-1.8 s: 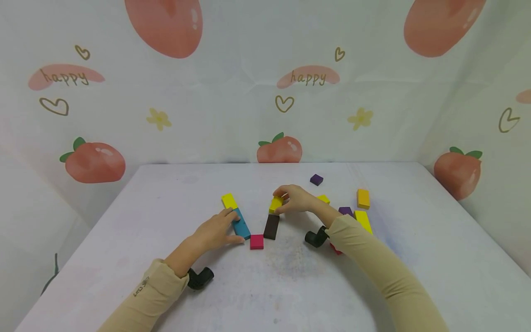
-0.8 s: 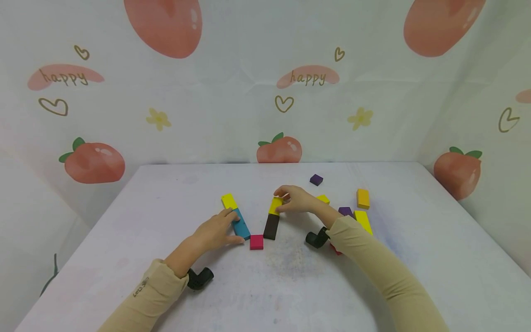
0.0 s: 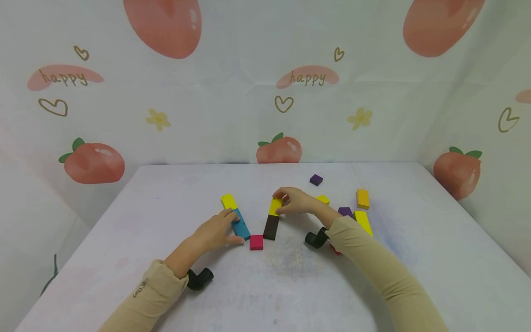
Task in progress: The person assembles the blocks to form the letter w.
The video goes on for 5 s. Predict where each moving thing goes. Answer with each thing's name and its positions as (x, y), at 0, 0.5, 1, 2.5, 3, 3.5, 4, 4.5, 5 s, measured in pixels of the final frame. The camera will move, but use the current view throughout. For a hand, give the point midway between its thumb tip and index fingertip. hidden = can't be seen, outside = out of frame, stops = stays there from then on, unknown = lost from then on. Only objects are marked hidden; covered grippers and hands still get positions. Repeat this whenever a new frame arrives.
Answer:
small purple square block: (316, 180) (316, 180) (316, 180) (316, 180) (316, 179) (316, 180) (314, 183) (312, 182) (304, 186)
right hand: (272, 206) (272, 206) (278, 201) (318, 180) (318, 181) (318, 182) (317, 182) (314, 182) (305, 186)

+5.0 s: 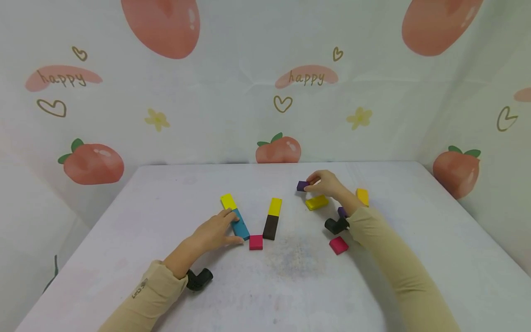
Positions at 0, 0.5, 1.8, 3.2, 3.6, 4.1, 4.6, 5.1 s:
small purple square block: (303, 186) (296, 191) (287, 194) stops
right hand: (305, 186) (299, 191) (289, 194) (289, 197) unknown

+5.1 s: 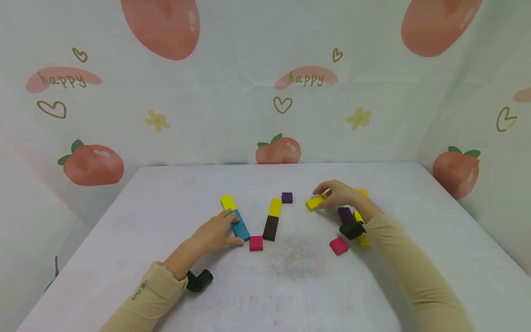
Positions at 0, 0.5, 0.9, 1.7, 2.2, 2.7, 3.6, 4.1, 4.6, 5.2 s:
yellow rectangular block: (315, 202) (315, 203) (315, 203) (310, 198) (304, 198) (299, 200) (299, 204) (300, 205) stops
right hand: (314, 202) (315, 205) (315, 204) (310, 201) (306, 202) (300, 204) stops

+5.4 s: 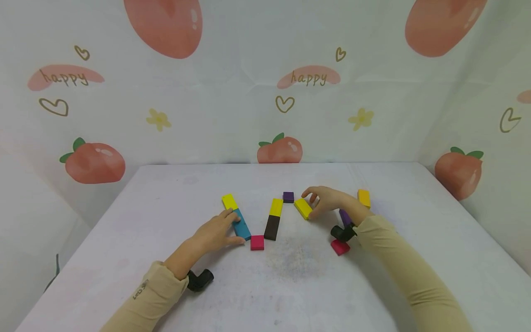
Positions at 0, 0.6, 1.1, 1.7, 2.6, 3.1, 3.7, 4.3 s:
right hand: (304, 209) (303, 208) (303, 208) (303, 208) (326, 207) (342, 215) stops

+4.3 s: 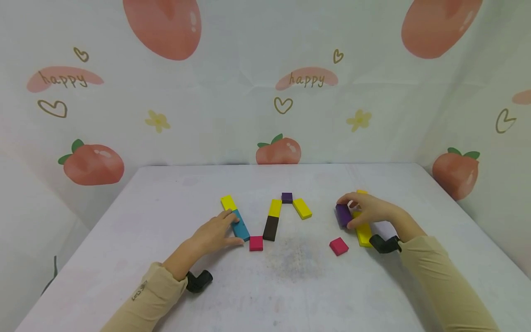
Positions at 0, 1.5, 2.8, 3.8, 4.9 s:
long purple rectangular block: (344, 216) (323, 221) (315, 226) stops
right hand: (341, 217) (320, 224) (319, 227) (317, 226) (331, 227)

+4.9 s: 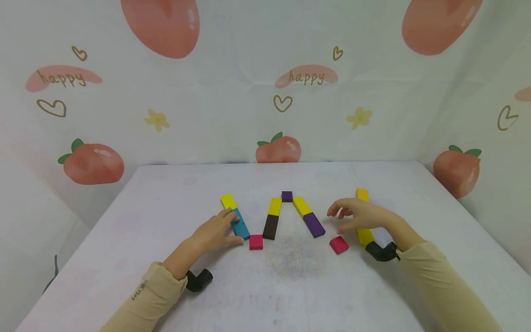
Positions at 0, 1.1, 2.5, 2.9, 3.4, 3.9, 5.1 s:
right hand: (331, 226) (337, 247) (335, 242) stops

